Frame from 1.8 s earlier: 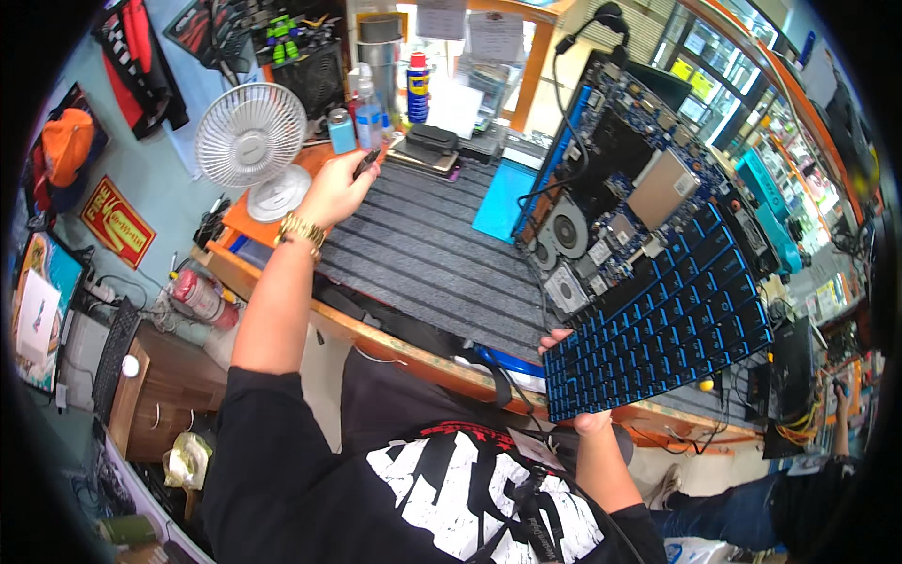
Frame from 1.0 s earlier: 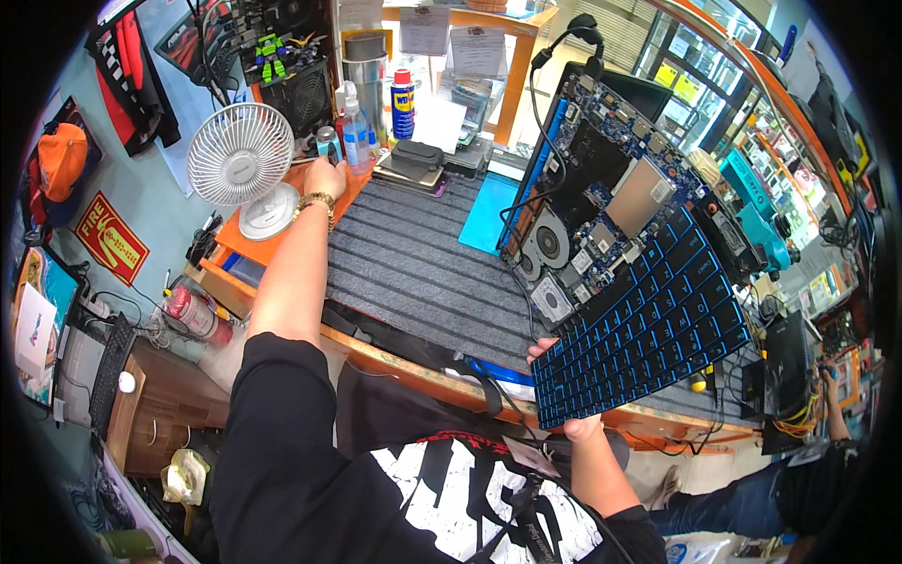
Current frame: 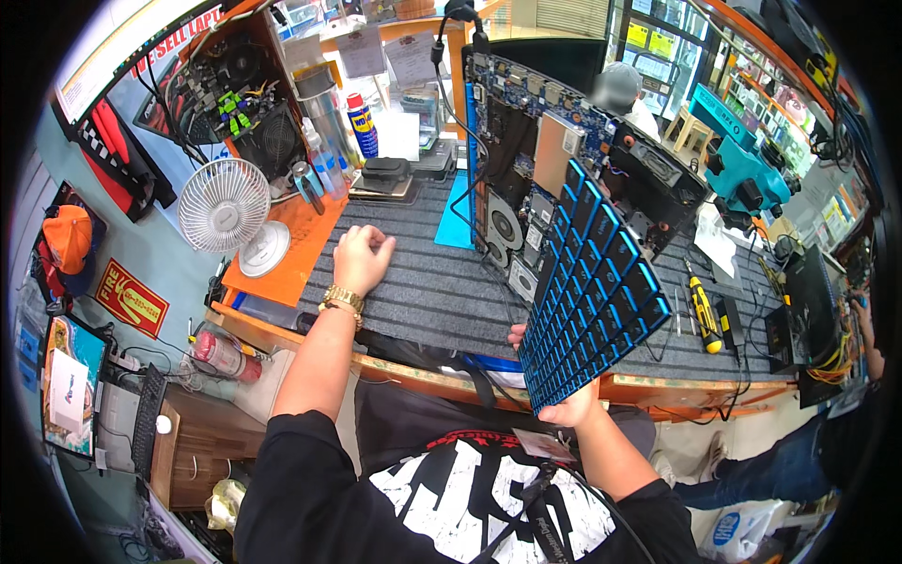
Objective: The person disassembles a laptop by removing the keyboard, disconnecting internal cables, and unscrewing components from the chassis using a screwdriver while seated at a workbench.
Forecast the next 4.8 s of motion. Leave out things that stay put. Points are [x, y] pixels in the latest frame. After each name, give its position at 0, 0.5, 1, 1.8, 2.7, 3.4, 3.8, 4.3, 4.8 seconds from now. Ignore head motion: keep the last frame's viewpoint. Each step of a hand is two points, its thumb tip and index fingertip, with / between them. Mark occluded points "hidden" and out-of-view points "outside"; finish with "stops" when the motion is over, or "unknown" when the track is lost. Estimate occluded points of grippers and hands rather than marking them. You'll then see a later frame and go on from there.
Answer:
black laptop keyboard with blue-edged keys: [589, 293] [475, 310] [439, 326] stops
left hand: [389, 240]/[377, 241] [382, 245]/[372, 241] [368, 247]/[359, 235] [389, 247]/[388, 241] [333, 232]/[349, 229] [330, 233]/[347, 230] [320, 240]/[340, 225] [346, 231]/[351, 237] [353, 227]/[360, 237]
right hand: [536, 422]/[532, 326] [513, 425]/[521, 326] [503, 424]/[519, 326] [504, 425]/[522, 326] stops

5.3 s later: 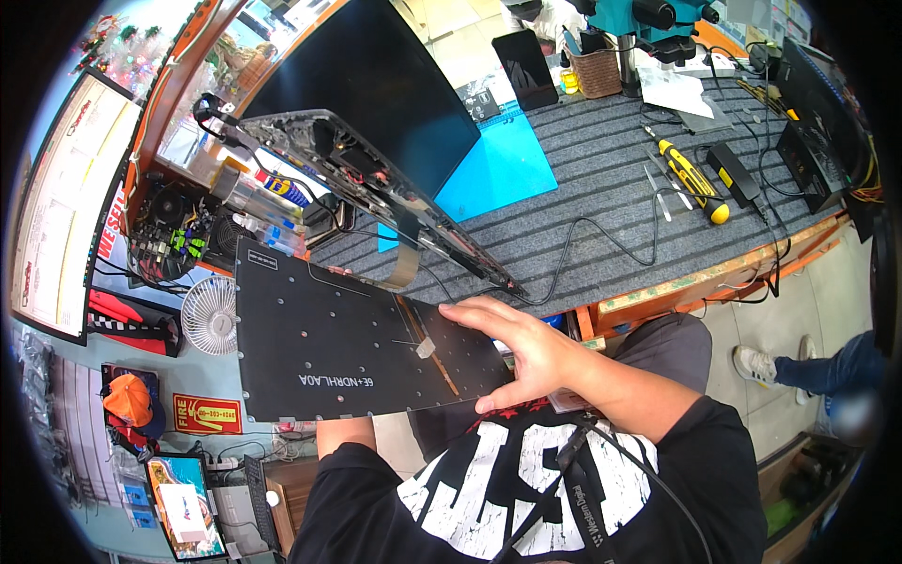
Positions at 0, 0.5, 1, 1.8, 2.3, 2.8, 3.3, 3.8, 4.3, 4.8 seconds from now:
black laptop keyboard with blue-edged keys: [361, 343] [361, 343] [361, 343] [364, 338] [386, 320] [376, 312] [376, 313] [397, 302] [473, 231] [462, 219]
black charger cable with plug: [257, 159] [257, 159] [257, 159] [257, 159] [261, 170] [267, 164] [267, 164] [93, 268] [239, 381] [350, 458]
left hand: [317, 276]/[337, 270] [325, 270]/[341, 272] [333, 271]/[341, 271] [322, 265]/[323, 263] [220, 133]/[227, 141] [242, 113]/[240, 123] [234, 108]/[234, 121] [148, 194]/[159, 196] [170, 387]/[184, 386] [265, 472]/[276, 480]

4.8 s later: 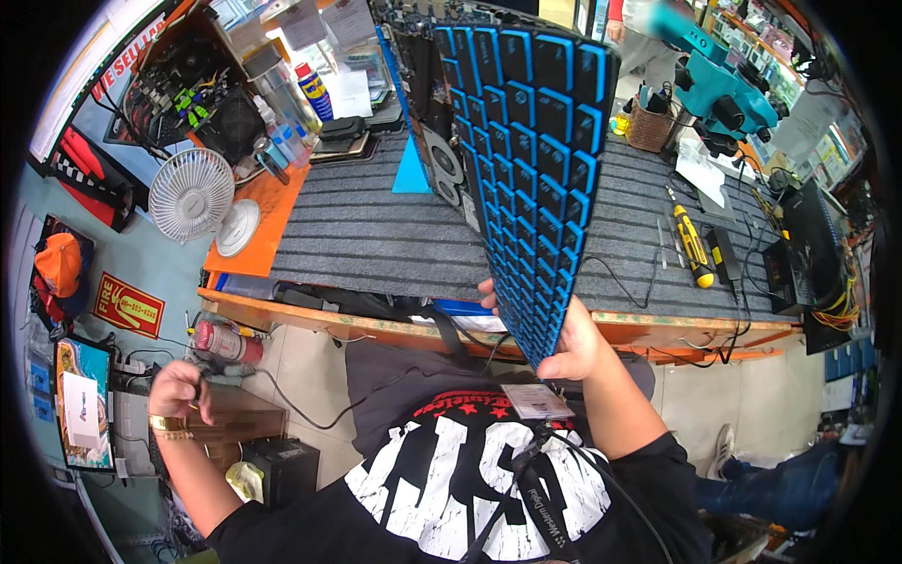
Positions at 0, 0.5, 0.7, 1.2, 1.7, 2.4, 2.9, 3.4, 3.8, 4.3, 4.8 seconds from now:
black laptop keyboard with blue-edged keys: [530, 190] [404, 251] [423, 250] [419, 251] [414, 248] [414, 250] [416, 252] [422, 254] [425, 255] [417, 260] [412, 259]
left hand: [187, 388]/[195, 400] [302, 340]/[297, 356] [359, 248]/[352, 251] [474, 159]/[464, 157] [478, 152]/[467, 152] [482, 155]/[472, 158] [497, 148]/[488, 205] [503, 153]/[491, 207] [501, 154]/[491, 210] [496, 150]/[491, 203] [505, 159]/[473, 190]
right hand: [536, 380]/[501, 267] [478, 374]/[475, 263] [480, 376]/[477, 265] stops

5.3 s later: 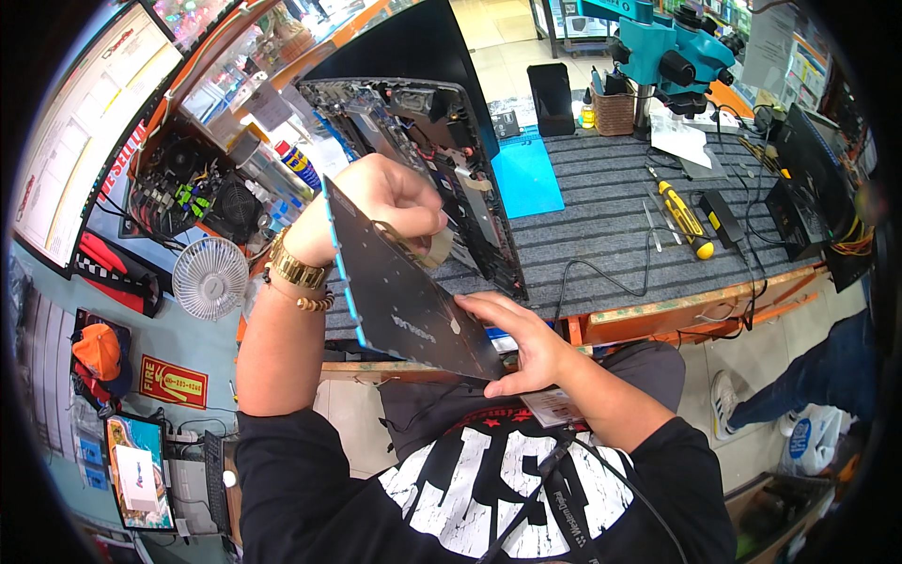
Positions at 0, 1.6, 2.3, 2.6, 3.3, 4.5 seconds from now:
black laptop keyboard with blue-edged keys: [403, 293] outside hidden hidden hidden hidden
opened laptop with exposed motherboard: [427, 169] [427, 169] [427, 169] [427, 169] [445, 157] [428, 250]
left hand: [442, 221]/[433, 227] [319, 259]/[321, 242] [306, 521]/[268, 499] [297, 341]/[271, 321] [337, 134]/[381, 117] [403, 289]/[435, 265]
right hand: [484, 397]/[461, 300] outside outside outside [519, 215]/[516, 193] [357, 210]/[385, 190]

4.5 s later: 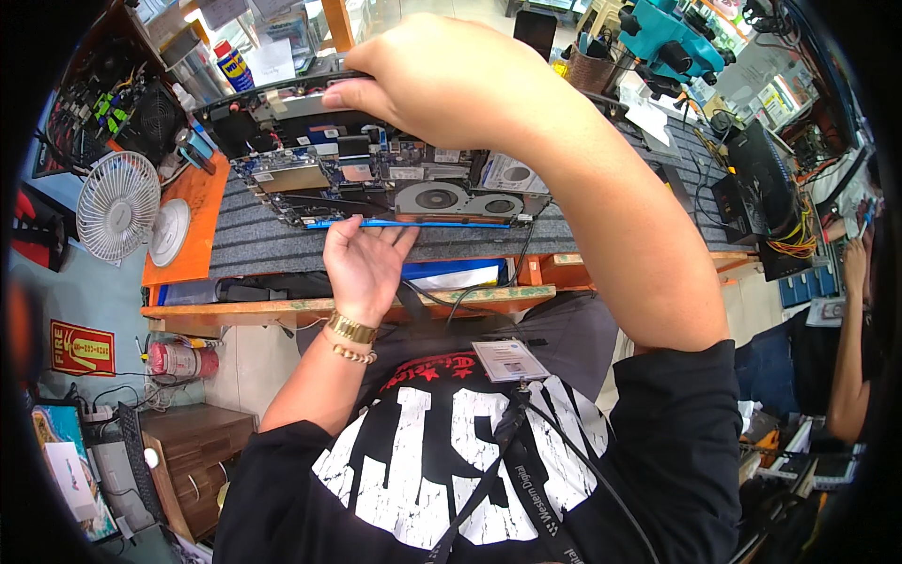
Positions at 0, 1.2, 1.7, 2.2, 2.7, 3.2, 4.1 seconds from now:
left hand: [350, 211]/[384, 188] [305, 246]/[283, 232] [304, 243]/[289, 227] [300, 242]/[284, 238] [312, 255]/[290, 249] [313, 258]/[291, 248] [314, 255]/[298, 240]
right hand: [337, 96]/[368, 84] [604, 153]/[600, 149] [623, 240]/[616, 236] [548, 229]/[552, 206] [545, 240]/[551, 226] [547, 241]/[558, 236] [550, 236]/[555, 220]

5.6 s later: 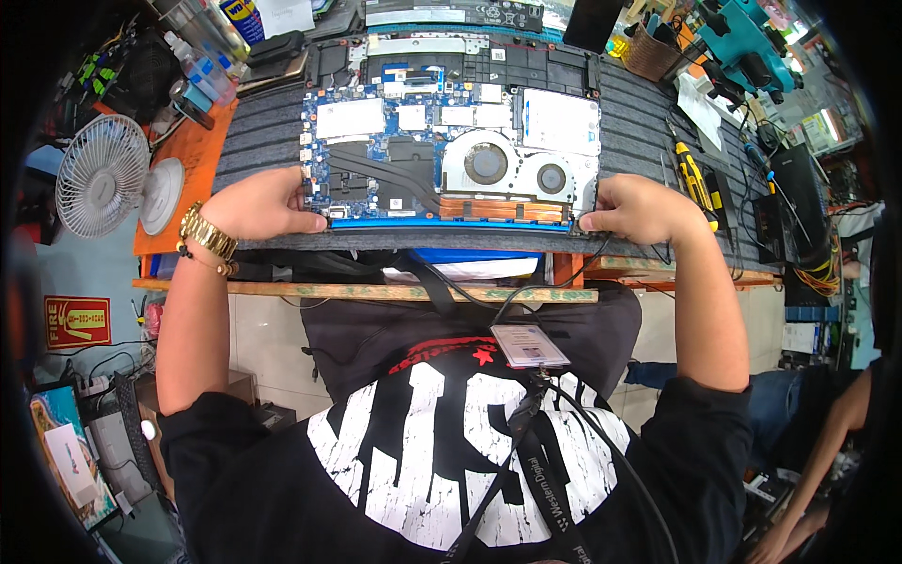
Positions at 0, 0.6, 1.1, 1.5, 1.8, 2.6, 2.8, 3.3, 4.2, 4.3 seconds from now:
opened laptop with exposed motherboard: [451, 134] [451, 144] [449, 151] [450, 154] [458, 158] [474, 163] stops
yellow and black screwdriver: [693, 180] [693, 180] [693, 180] [693, 180] [693, 180] [684, 157] [709, 127] [695, 133] [731, 187] [735, 186]
left hand: [320, 226]/[312, 199] [323, 227]/[292, 208] [328, 226]/[291, 210] [324, 223]/[304, 192] [334, 234]/[319, 197] [344, 48]/[341, 59] [337, 61]/[336, 67] [363, 81]/[362, 80] [376, 101]/[383, 94] [379, 103]/[387, 94]
right hand: [581, 226]/[606, 220] [584, 224]/[608, 226] [585, 221]/[611, 227] [582, 224]/[609, 229] [588, 233]/[613, 240] [681, 172]/[695, 167] [700, 148]/[712, 135] [714, 113]/[710, 91] [801, 250]/[720, 160] [785, 237]/[720, 161]

